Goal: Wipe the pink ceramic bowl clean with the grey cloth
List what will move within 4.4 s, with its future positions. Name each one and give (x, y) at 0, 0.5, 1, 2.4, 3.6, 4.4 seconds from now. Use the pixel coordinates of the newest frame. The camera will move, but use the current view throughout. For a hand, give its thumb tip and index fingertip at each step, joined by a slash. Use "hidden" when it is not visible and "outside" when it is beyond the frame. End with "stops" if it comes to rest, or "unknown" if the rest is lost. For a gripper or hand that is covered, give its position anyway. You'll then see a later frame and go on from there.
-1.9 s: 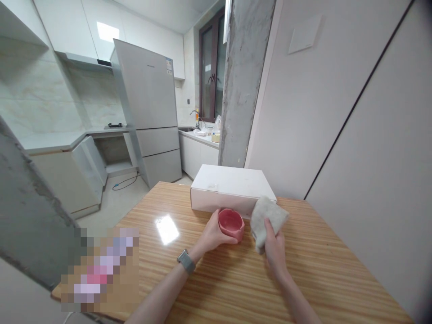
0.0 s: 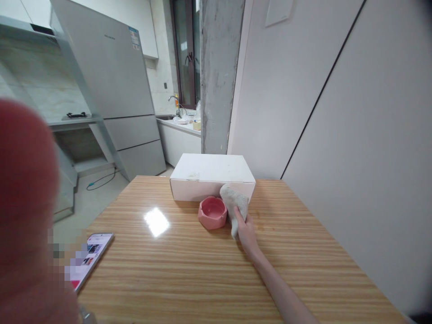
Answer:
pink ceramic bowl: (213, 213) (214, 213) (208, 216) (210, 216) (211, 229) hidden
grey cloth: (235, 206) (230, 206) (221, 214) (225, 211) (224, 217) (221, 221)
right hand: (235, 207)/(230, 206) (227, 208)/(224, 208) (221, 229)/(214, 214) (216, 228)/(208, 228) (217, 231)/(210, 227) (216, 230)/(215, 239)

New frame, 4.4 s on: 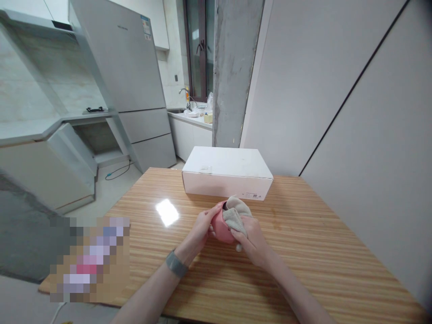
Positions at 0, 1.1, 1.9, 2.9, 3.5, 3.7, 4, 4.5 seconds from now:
grey cloth: (236, 217) (247, 213) (243, 219) (246, 212) (240, 221) (240, 220) (248, 217) (240, 224)
right hand: (231, 226)/(229, 235) (240, 219)/(237, 227) (237, 226)/(236, 235) (238, 218)/(239, 230) (235, 228)/(237, 236) (236, 226)/(238, 235) (246, 218)/(244, 230) (237, 226)/(240, 235)

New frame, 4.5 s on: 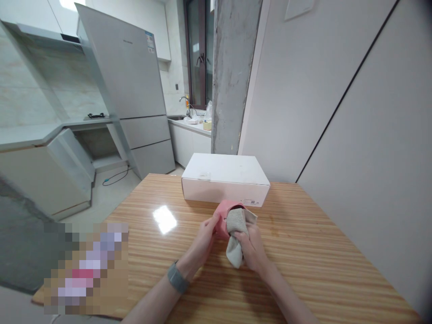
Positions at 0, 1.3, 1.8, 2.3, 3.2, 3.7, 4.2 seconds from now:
pink ceramic bowl: hidden (222, 221) (227, 236) (229, 232) (231, 231) (231, 224) (234, 228)
grey cloth: (238, 230) (261, 220) (247, 219) (246, 216) (245, 212) (248, 211) hidden
right hand: (235, 233)/(237, 242) (271, 212)/(266, 209) (246, 213)/(238, 214) unknown

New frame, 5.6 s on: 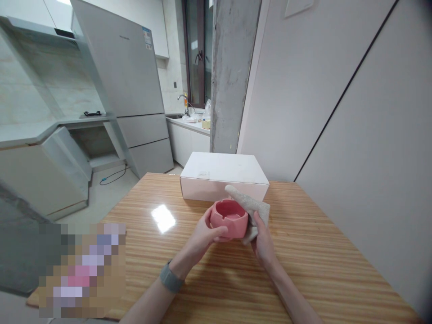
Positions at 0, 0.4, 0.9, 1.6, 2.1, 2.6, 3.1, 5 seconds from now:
pink ceramic bowl: (229, 220) (229, 220) (230, 217) (235, 212) (229, 215) stops
grey cloth: hidden (252, 211) (249, 213) (257, 214) (253, 213) (254, 212) (253, 214) (222, 259)
left hand: (229, 227)/(223, 203) (219, 215)/(223, 209) (217, 211)/(226, 208) (220, 215)/(222, 211) (223, 219)/(217, 202) (218, 213)/(215, 200) (225, 221)/(219, 205) (232, 237)/(248, 227)

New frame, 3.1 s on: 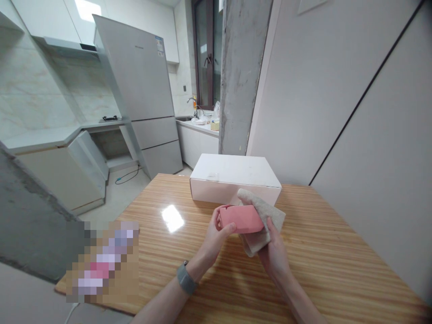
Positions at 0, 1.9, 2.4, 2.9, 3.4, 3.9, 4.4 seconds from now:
pink ceramic bowl: (241, 219) (240, 217) (238, 218) (232, 213) (239, 217) (242, 215) (234, 218)
grey cloth: (265, 219) (232, 263) (231, 263) (252, 270) (262, 216) (265, 214) (259, 218)
left hand: (235, 224)/(229, 207) (242, 241)/(260, 231) (241, 240)/(259, 230) (240, 229)/(247, 219) (246, 232)/(225, 206) (240, 227)/(224, 199) (244, 230)/(224, 205)
right hand: (266, 214)/(254, 208) (193, 261)/(226, 242) (198, 267)/(236, 254) (223, 260)/(236, 238) (262, 208)/(249, 205) (265, 207)/(254, 202) (254, 226)/(253, 216)

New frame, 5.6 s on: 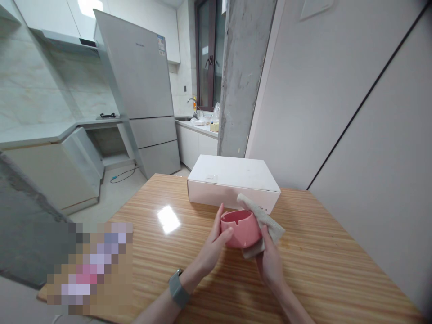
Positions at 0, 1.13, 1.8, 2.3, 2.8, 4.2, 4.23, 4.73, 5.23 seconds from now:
pink ceramic bowl: (240, 229) (252, 226) (238, 226) (245, 234) (234, 226) (246, 231) (246, 231) (237, 234) (247, 232)
grey cloth: (263, 223) (276, 220) (264, 222) (269, 224) (257, 225) (270, 223) (270, 224) (260, 225) (269, 224)
left hand: (234, 230)/(224, 206) (236, 230)/(228, 203) (246, 243)/(221, 203) (242, 246)/(232, 209) (237, 232)/(223, 209) (235, 233)/(230, 212) (236, 235)/(230, 212) (237, 239)/(225, 209) (233, 233)/(230, 212)
right hand: (265, 222)/(257, 215) (275, 220)/(264, 214) (265, 223)/(254, 216) (270, 220)/(256, 214) (260, 228)/(255, 217) (268, 220)/(256, 216) (268, 220)/(256, 216) (263, 223)/(248, 218) (268, 222)/(258, 218)

